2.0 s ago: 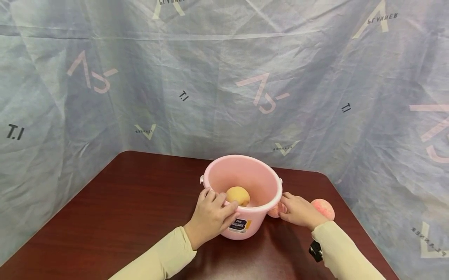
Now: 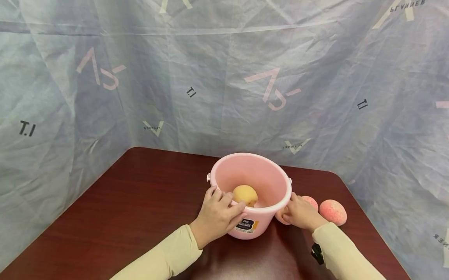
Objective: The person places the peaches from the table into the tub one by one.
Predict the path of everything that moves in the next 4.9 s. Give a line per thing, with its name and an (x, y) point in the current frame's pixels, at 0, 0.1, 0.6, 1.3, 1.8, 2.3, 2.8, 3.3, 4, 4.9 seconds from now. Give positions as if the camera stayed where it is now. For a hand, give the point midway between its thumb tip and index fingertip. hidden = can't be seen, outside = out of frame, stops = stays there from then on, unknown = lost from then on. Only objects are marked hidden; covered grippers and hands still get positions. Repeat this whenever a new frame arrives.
pink and yellow peach: (284, 215) (284, 216) (286, 221) (291, 227) (292, 233) (292, 236) (292, 236) (295, 233) (299, 229) (305, 223)
left hand: (245, 208) (245, 208) (245, 209) (244, 208) (244, 208) (244, 208) (243, 208) (243, 209) (234, 205) (235, 205)
right hand: (282, 209) (282, 208) (283, 216) (288, 227) (290, 234) (290, 236) (291, 240) (292, 235) (296, 230) (302, 223)

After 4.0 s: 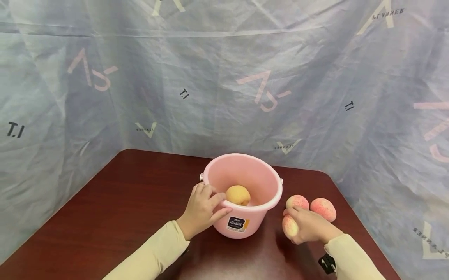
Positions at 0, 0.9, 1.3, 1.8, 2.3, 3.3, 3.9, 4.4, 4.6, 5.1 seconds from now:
pink and yellow peach: (291, 226) (296, 220) (298, 211) (302, 202) (301, 201) (299, 194) (295, 192) (293, 192) (293, 192) (290, 189)
right hand: (287, 227) (293, 220) (297, 212) (300, 203) (298, 201) (297, 195) (294, 193) (292, 192) (292, 192) (288, 189)

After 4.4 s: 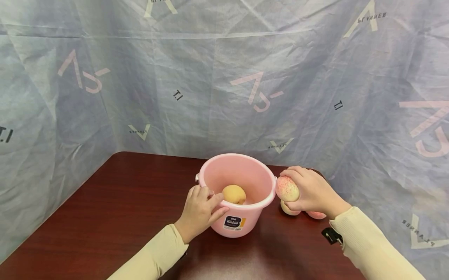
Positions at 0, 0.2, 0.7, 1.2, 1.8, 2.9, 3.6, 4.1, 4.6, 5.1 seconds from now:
pink and yellow peach: (287, 189) (287, 189) (284, 186) (281, 185) (277, 183) (272, 184) (263, 184) (258, 185) (255, 185) (252, 183)
right hand: (286, 189) (286, 189) (283, 186) (278, 185) (273, 184) (268, 184) (260, 183) (254, 184) (250, 184) (249, 183)

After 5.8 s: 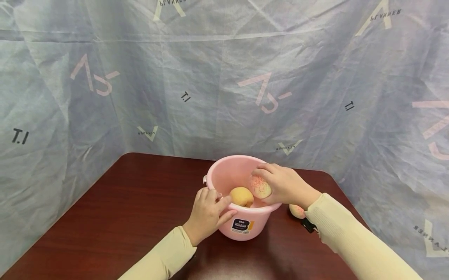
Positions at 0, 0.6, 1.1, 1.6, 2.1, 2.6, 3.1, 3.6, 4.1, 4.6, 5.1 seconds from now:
pink and yellow peach: (261, 187) (256, 187) (254, 188) (254, 189) (256, 192) (257, 202) stops
right hand: (257, 186) (250, 190) (251, 189) (250, 190) (254, 184) (263, 184) (270, 186) (274, 186) (282, 184) (284, 187) (288, 187)

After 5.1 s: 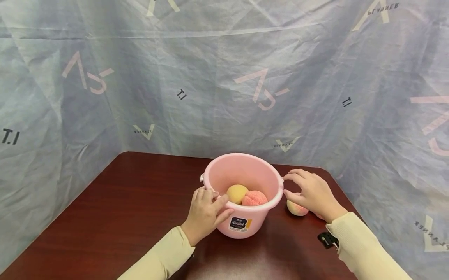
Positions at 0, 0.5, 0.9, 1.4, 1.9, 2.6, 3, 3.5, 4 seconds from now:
right hand: (286, 185) (289, 189) (290, 192) (295, 196) (296, 200) (296, 210) stops

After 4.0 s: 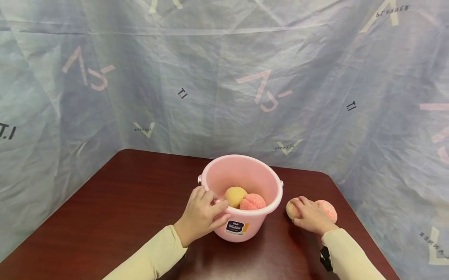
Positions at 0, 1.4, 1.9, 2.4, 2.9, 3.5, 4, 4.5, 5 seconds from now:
pink and yellow peach: (296, 209) (297, 235) (299, 236) (299, 237) (299, 225) (299, 221) (300, 216) (300, 209) (300, 204)
right hand: (293, 211) (294, 238) (293, 236) (295, 240) (296, 227) (297, 223) (299, 218) (299, 211) (298, 206)

